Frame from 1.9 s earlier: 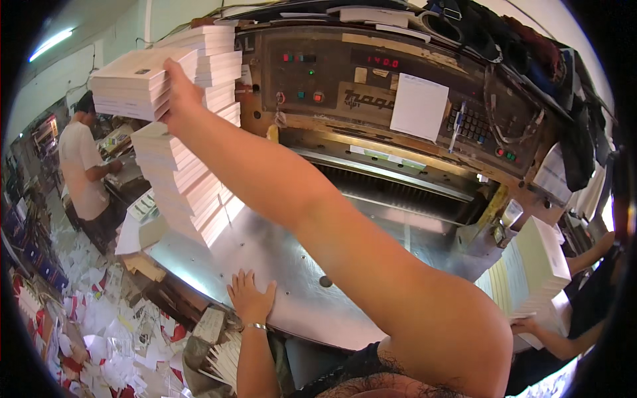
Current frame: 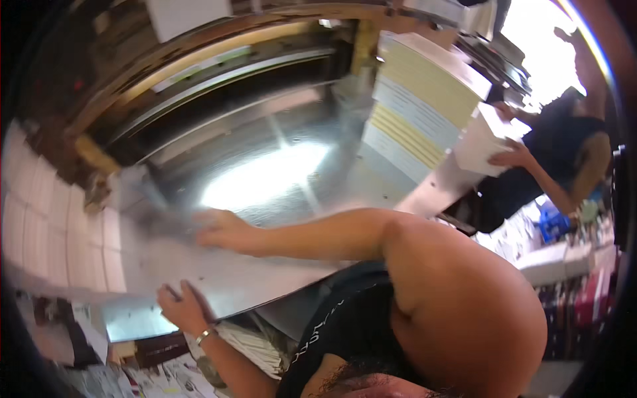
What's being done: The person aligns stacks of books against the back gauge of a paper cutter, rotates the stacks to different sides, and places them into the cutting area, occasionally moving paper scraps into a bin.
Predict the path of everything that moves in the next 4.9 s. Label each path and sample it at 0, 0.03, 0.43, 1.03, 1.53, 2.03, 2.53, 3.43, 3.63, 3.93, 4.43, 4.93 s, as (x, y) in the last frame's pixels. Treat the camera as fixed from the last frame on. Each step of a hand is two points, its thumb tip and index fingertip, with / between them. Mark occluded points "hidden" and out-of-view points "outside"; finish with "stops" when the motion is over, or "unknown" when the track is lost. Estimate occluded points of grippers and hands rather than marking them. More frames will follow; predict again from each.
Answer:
stack of untrimmed paperbacks 1: (430, 76) (430, 76) (430, 76) (430, 76) (446, 106) (439, 105) (389, 191) (336, 218) (325, 222) (335, 221) (333, 210) (340, 215)
left hand: (187, 273)/(169, 275) (182, 275)/(164, 276) (192, 249)/(181, 247) (457, 193)/(437, 132) (466, 200)/(459, 147) (445, 177)/(442, 154) (351, 189)/(316, 139) (311, 267)/(295, 241) (319, 264)/(303, 237) (322, 255)/(296, 219) (330, 251)/(256, 188) (327, 263)/(294, 220)
right hand: (199, 230)/(194, 206) (230, 235)/(222, 214) (425, 217)/(432, 199) (458, 161)/(513, 121) (472, 152)/(522, 135) (461, 137)/(473, 114) (480, 180)/(473, 134) (382, 209)/(354, 150) (355, 226)/(316, 184) (365, 224)/(336, 190) (381, 221)/(363, 170) (369, 240)/(356, 188)

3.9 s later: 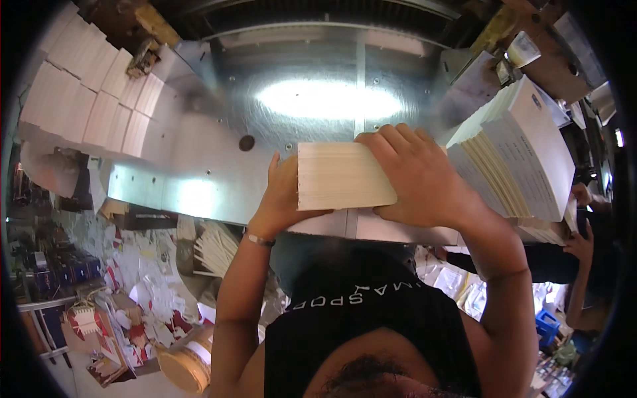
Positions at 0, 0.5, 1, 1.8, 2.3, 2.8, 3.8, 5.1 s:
stack of untrimmed paperbacks 1: (356, 176) (356, 164) (365, 172) (361, 167) (371, 161) (380, 117) (252, 19) (243, 19)
left hand: (327, 204)/(317, 154) (322, 208)/(272, 104) (325, 215)/(314, 155) (326, 211)/(320, 171) (316, 183)/(306, 124) (294, 55)/(288, 47) (221, 69)/(242, 64) (243, 55)/(252, 53)
right hand: (382, 197)/(367, 143) (401, 203)/(410, 137) (380, 214)/(396, 152) (423, 198)/(398, 122) (445, 186)/(449, 117) (430, 143)/(423, 133) outside/(274, 5) (383, 245)/(398, 210)

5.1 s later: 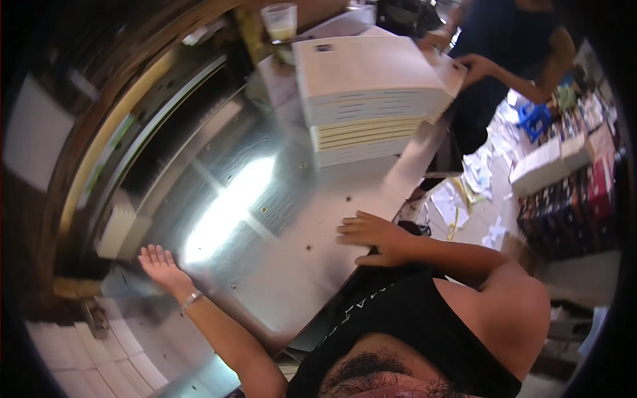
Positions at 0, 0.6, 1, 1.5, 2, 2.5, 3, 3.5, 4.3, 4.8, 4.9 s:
stack of untrimmed paperbacks 2: (368, 80) (370, 79) (386, 81) (376, 102) (264, 233) (275, 276) (277, 284) (304, 294) (293, 274) stops
left hand: (141, 258)/(145, 248) (270, 108)/(286, 111) (255, 88)/(299, 114) (261, 143)/(266, 120) (254, 277)/(214, 264) (286, 295)/(217, 303) (288, 317)/(256, 310) (277, 338)/(271, 343) (299, 323)/(272, 315) (300, 308)/(252, 299) (300, 304)/(249, 292)
right hand: (363, 262)/(341, 234) (393, 152)/(412, 110) (420, 143)/(422, 118) (420, 140)/(407, 113) (333, 220)/(293, 196) (320, 262)/(291, 202) (322, 265)/(274, 204) (332, 255)/(311, 236) (341, 264)/(305, 203) (332, 248)/(304, 196) (337, 247)/(300, 190)

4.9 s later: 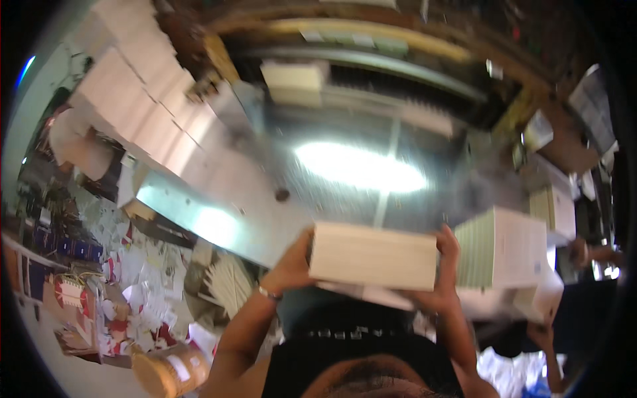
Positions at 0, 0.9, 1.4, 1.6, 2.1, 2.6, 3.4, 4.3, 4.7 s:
stack of untrimmed paperbacks 2: (373, 257) (376, 254) (362, 258) (361, 250) (355, 243) (362, 236) (401, 243) (366, 85) (364, 78)
left hand: (328, 272)/(319, 223) outside (322, 297)/(332, 224) (336, 269)/(341, 231) (321, 275)/(278, 170) (324, 271)/(317, 211) (399, 206)/(385, 178) (300, 123)/(311, 121) (296, 126)/(311, 126)
right hand: (398, 280)/(435, 228) (408, 283)/(403, 230) (384, 282)/(380, 230) (389, 276)/(381, 230) (395, 276)/(411, 222) (379, 277)/(391, 225) (429, 264)/(444, 243) (370, 85)/(386, 105) (370, 58)/(378, 80)

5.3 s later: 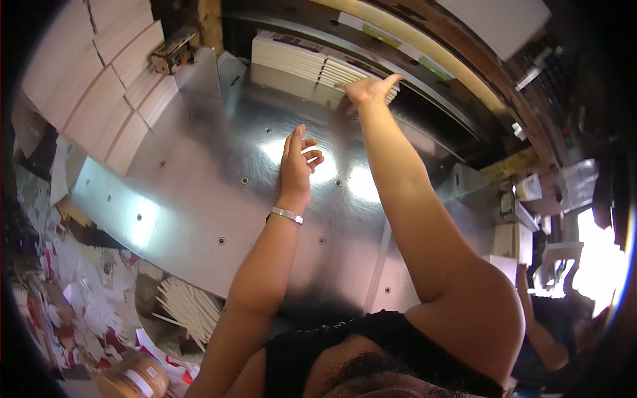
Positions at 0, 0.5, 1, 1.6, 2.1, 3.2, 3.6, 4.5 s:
stack of untrimmed paperbacks 3: (492, 279) (492, 279) (492, 279) (487, 287) (490, 288) (391, 284) (382, 285) (397, 281)
left hand: (297, 127)/(306, 125) (297, 112)/(301, 112) (433, 260)/(431, 247) (441, 261)/(446, 265) (438, 258)/(474, 252) (305, 286)/(305, 255) (324, 289)/(324, 266) (335, 303)/(333, 244)
right hand: (405, 71)/(362, 71) (346, 313)/(357, 272) (467, 302)/(485, 303) (468, 307)/(478, 298) (474, 295)/(501, 296) (411, 304)/(439, 245) (389, 306)/(392, 266) (389, 305)/(413, 251)

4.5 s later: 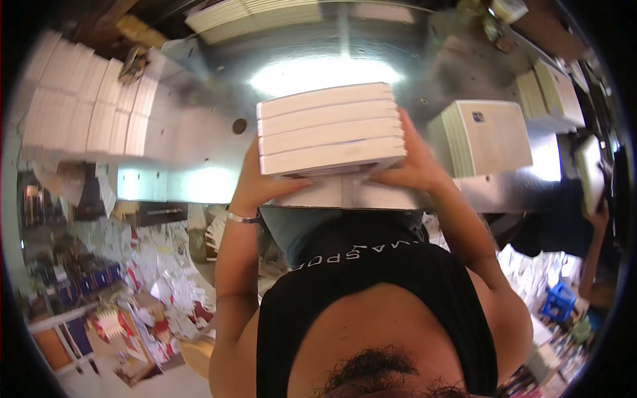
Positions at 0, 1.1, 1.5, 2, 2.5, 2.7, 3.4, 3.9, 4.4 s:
stack of untrimmed paperbacks 3: (330, 131) (368, 136) (383, 134) (394, 131) (389, 71) (378, 38) outside outside outside
left hand: (307, 182)/(286, 126) (335, 127)/(330, 110) (350, 111)/(346, 116) (370, 105)/(365, 103) (290, 29)/(306, 29) (273, 31)/(295, 30) (257, 38)/(282, 37) (251, 41)/(277, 40) (256, 24)/(269, 28)
right hand: (373, 174)/(377, 105) (407, 145)/(410, 108) (424, 130)/(417, 124) (426, 160)/(433, 129) (399, 94)/(437, 90) (382, 53)/(427, 59) outside (332, 0)/(377, 0) outside

